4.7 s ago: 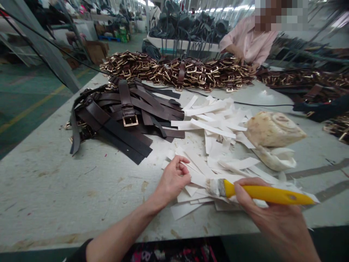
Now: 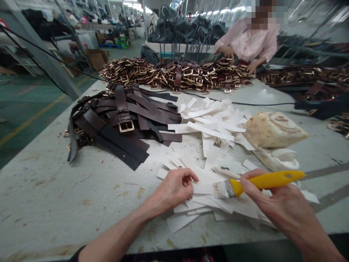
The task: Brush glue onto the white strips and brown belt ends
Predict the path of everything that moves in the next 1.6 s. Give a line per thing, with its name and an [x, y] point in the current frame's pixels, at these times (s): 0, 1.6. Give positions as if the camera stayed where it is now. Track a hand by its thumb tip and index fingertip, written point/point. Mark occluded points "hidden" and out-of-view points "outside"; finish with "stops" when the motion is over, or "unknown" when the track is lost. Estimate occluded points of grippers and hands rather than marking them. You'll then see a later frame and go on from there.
yellow-handled glue brush: [256, 183] [329, 219]
left hand: [189, 189]/[197, 184] [204, 196]/[200, 185]
right hand: [241, 179]/[241, 183] [261, 224]/[262, 214]

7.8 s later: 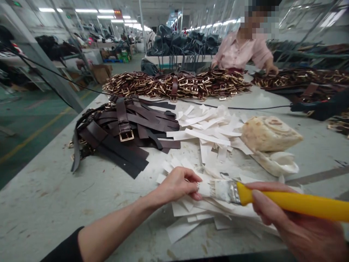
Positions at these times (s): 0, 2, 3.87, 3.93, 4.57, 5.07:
yellow-handled glue brush: [273, 199] [286, 196] hidden [298, 196] hidden hidden
white strip: hidden hidden [228, 192] [226, 191] [227, 140] hidden
left hand: [199, 189]/[202, 185] [202, 183]/[204, 175] [200, 186]/[205, 181] [199, 186]/[204, 181] [194, 141]/[196, 136] [186, 158]/[188, 158]
right hand: [251, 191]/[248, 190] [248, 184]/[247, 183] unknown

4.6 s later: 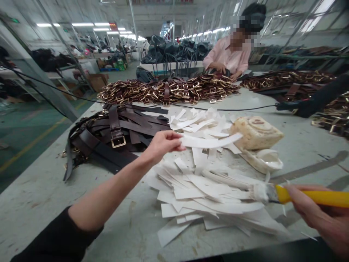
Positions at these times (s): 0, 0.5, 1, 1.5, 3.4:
yellow-handled glue brush: hidden hidden [249, 201] [214, 182] [247, 199]
white strip: hidden [195, 181] [199, 191] [190, 193] hidden
left hand: [181, 144]/[183, 140] [177, 161]/[179, 161] [181, 188]/[180, 182] [171, 192]/[174, 185] [176, 196]/[178, 188]

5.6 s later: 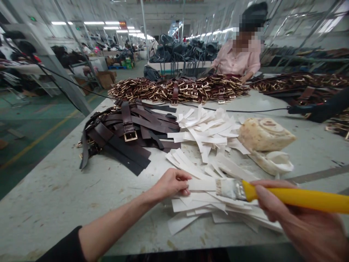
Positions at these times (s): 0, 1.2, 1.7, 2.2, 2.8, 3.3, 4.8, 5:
yellow-handled glue brush: [281, 195] [267, 175] hidden hidden [224, 174] [257, 170] [330, 201] [272, 179]
white strip: [210, 186] [197, 137] hidden hidden hidden hidden hidden hidden
white strip: hidden hidden [240, 170] [227, 184] [214, 184] [218, 184] hidden hidden
white strip: hidden hidden hidden hidden hidden hidden [235, 178] [225, 180]
left hand: [193, 186]/[196, 185] [171, 135]/[169, 131] [222, 158]/[220, 157] [206, 184]/[206, 177] [195, 185]/[199, 179] [194, 184]/[200, 177] [212, 174]/[216, 169] [204, 181]/[206, 172]
right hand: [245, 184]/[243, 184] [251, 172]/[249, 177] unknown

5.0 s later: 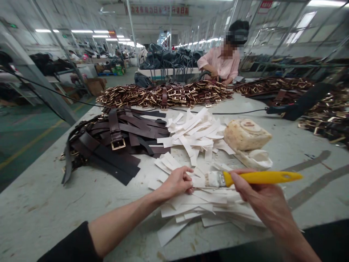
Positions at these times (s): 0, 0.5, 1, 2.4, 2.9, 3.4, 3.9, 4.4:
yellow-handled glue brush: [251, 178] [214, 171] [255, 175] [253, 174] [254, 174] [253, 175] [251, 172] [254, 174]
white strip: [213, 182] [208, 182] [210, 184] [217, 184] [218, 184] [218, 184] [217, 168] hidden
left hand: [193, 185]/[195, 176] [190, 184]/[191, 180] [187, 184]/[190, 178] [192, 183]/[193, 182] [193, 188]/[194, 184] [192, 180]/[198, 178] [184, 171]/[186, 169] [189, 168]/[188, 170]
right hand: [231, 174]/[230, 175] [206, 171]/[207, 176] [245, 172]/[255, 187] [245, 173]/[255, 186] [246, 174]/[256, 188] [245, 174]/[255, 187] [244, 171]/[252, 183] [243, 174]/[252, 189]

